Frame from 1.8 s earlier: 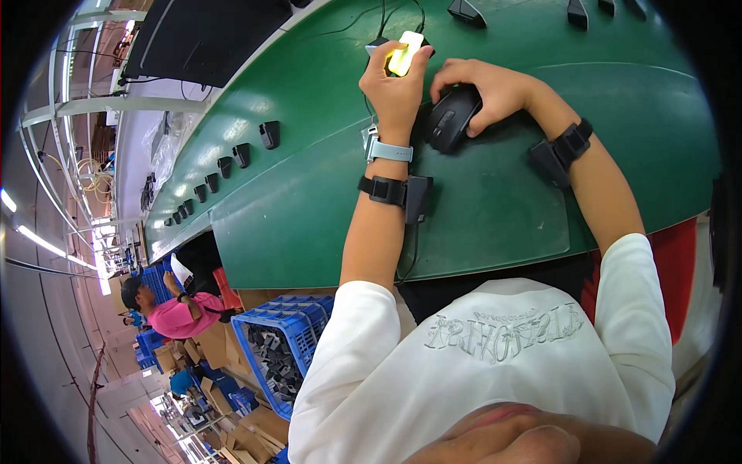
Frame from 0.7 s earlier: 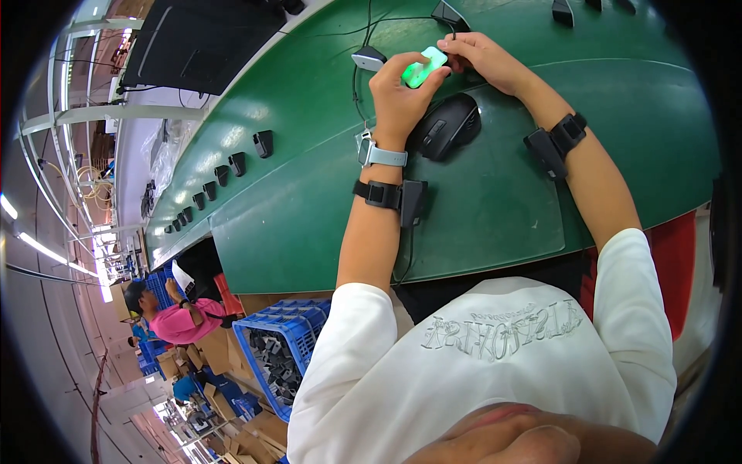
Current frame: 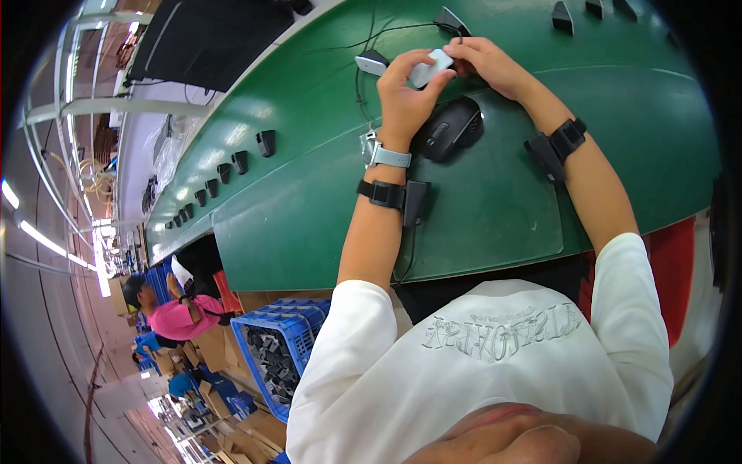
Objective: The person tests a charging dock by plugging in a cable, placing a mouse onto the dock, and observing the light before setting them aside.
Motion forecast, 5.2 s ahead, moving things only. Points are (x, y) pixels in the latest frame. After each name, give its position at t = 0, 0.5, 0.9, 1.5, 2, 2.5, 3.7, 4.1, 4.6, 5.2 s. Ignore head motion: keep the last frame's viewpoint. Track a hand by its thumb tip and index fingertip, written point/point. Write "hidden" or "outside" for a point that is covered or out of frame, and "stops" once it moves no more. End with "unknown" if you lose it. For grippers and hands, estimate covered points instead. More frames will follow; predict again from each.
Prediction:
black wireless mouse: (450, 129) (450, 129) (450, 129) (450, 129) (450, 129) (450, 129) (457, 48) (441, 43) (449, 42) (456, 129)
black charging dock with light-up base: (430, 68) (364, 80) (289, 138) (279, 143) stops
black charging dock with light-up base: (371, 63) (371, 63) (371, 63) (401, 67) (426, 72) (426, 75) (431, 55) (426, 65) (399, 56) (408, 61)
thin black charging cable: (459, 36) (484, 14) (462, 26) (452, 29) (455, 41) (455, 46) (406, 33) stops
left hand: (453, 76)/(432, 63) (400, 74)/(380, 68) (280, 134)/(274, 141) (385, 53)/(360, 50) (408, 62)/(423, 62) (406, 60)/(424, 72) (436, 63)/(418, 41) (448, 73)/(428, 47) (409, 53)/(399, 38) (422, 57)/(412, 53)
right hand: (449, 49)/(455, 63) (477, 29)/(484, 46) (459, 34)/(465, 48) (450, 49)/(448, 48) (448, 55)/(443, 51) (446, 63)/(442, 60) (461, 44)/(450, 19) (443, 70)/(449, 12) (458, 60)/(449, 29) (471, 106)/(444, 92)

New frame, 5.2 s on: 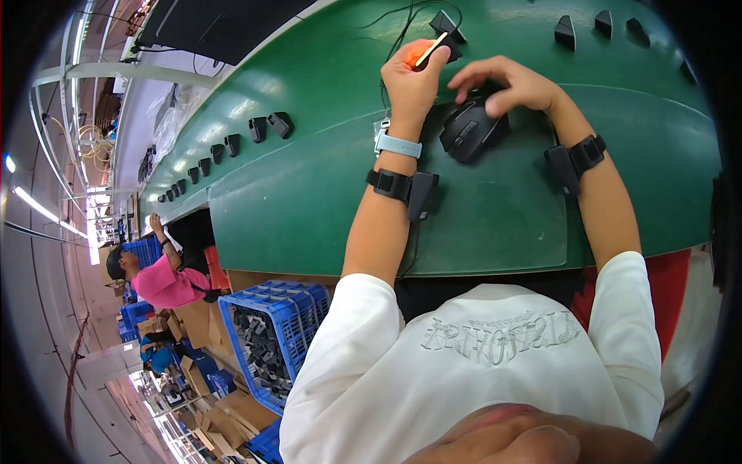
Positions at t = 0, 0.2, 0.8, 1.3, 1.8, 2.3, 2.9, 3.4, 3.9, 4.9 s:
black charging dock with light-up base: (436, 51) (456, 56) (460, 63) (462, 64) (465, 64) (466, 56) (340, 95) (274, 128) stops
black charging dock with light-up base: (445, 24) (445, 24) (445, 24) (445, 24) (445, 24) (445, 24) (445, 24) (453, 20) (480, 58) (427, 38)
thin black charging cable: (458, 20) (458, 20) (495, 34) (497, 35) (502, 36) (508, 28) (500, 64) (503, 58) (503, 59) (442, 22)
left hand: (446, 49)/(436, 44) (466, 62)/(454, 49) (471, 73)/(456, 57) (472, 75)/(458, 59) (476, 78)/(461, 58) (462, 69)/(454, 48) (290, 81)/(278, 93) (444, 36)/(417, 18) (458, 75)/(456, 51) (420, 43)/(407, 24)
right hand: (492, 106)/(465, 88) (488, 45)/(485, 55) (484, 48)/(482, 60) (481, 48)/(481, 60) (483, 47)/(479, 58) (492, 36)/(496, 52) (484, 58)/(488, 63) (478, 48)/(475, 45) (471, 55)/(466, 48) (494, 99)/(462, 62)

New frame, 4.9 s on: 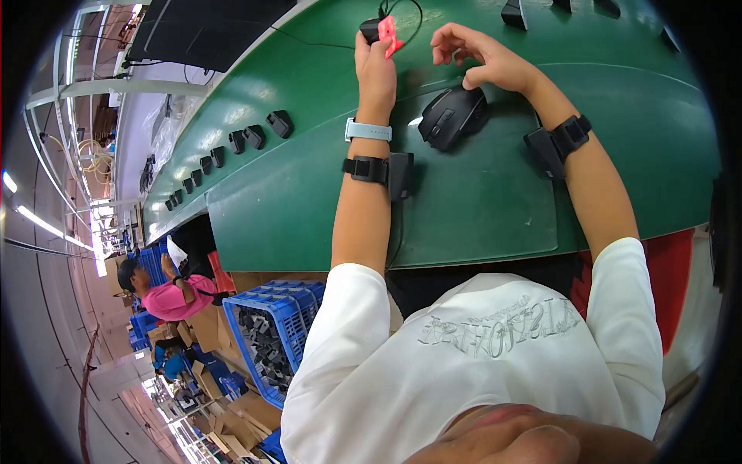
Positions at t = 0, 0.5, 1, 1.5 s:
black wireless mouse: (452, 117) (447, 85) (453, 25) (442, 23)
black charging dock with light-up base: (380, 34) (378, 38) (422, 32) (423, 41)
left hand: (391, 38)/(378, 21) (405, 35)/(385, 29) (425, 44)/(414, 28) (436, 48)/(422, 18)
right hand: (469, 86)/(434, 52) (465, 85)/(427, 56) (465, 21)/(443, 1) (444, 50)/outside

